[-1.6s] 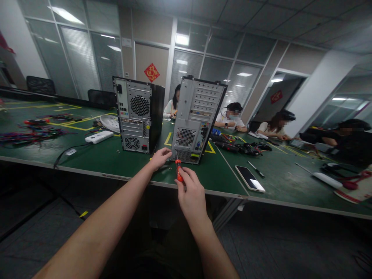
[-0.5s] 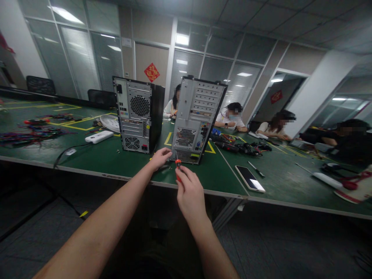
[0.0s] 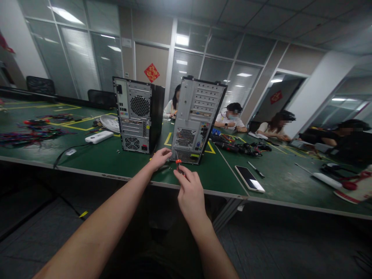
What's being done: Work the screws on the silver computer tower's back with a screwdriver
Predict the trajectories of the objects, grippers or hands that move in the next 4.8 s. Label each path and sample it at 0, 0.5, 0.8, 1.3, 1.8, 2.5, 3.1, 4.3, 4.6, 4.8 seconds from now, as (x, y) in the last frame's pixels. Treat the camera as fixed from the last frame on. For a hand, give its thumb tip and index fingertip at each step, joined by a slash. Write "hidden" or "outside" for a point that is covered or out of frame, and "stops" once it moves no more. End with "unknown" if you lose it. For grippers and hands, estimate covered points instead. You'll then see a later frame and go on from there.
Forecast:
red and black screwdriver: (178, 164) (179, 166) (179, 165) (179, 165) (179, 166) (178, 161) (177, 162) (183, 178) (181, 180) (181, 180)
right hand: (184, 182)/(172, 170) (178, 179)/(175, 169) (183, 182)/(171, 171) (180, 179)/(175, 168) (177, 178)/(177, 170) (178, 170)/(175, 164) (176, 169)/(180, 166) (185, 182)/(187, 184) stops

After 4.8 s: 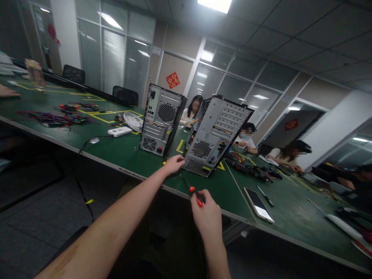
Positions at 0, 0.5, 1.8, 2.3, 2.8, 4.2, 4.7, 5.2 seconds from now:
red and black screwdriver: (192, 191) (202, 188) (200, 188) (199, 188) (199, 188) (226, 189) stops
left hand: (185, 162)/(185, 161) (184, 159)/(183, 158) (191, 167)/(191, 167) (191, 167)/(191, 166) (192, 168)/(191, 167) (186, 147)/(185, 151) (195, 145)/(194, 149) (194, 147)/(194, 148)
right hand: (195, 195)/(196, 197) (205, 192)/(206, 195) (202, 192)/(202, 195) (201, 193)/(201, 195) (201, 193)/(200, 195) (228, 194)/(225, 197) stops

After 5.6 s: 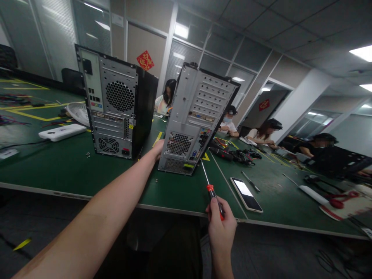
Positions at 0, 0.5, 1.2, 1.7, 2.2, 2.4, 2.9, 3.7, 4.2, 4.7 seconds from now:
red and black screwdriver: (210, 190) (210, 192) (206, 191) (205, 188) (204, 184) stops
right hand: (213, 197)/(210, 198) (212, 200)/(211, 200) (208, 199)/(207, 198) (206, 197)/(208, 194) (206, 190)/(206, 185) (208, 190)/(210, 188) (205, 191)/(208, 187) (204, 193)/(207, 190) (206, 194)/(207, 188) (205, 194)/(204, 189)

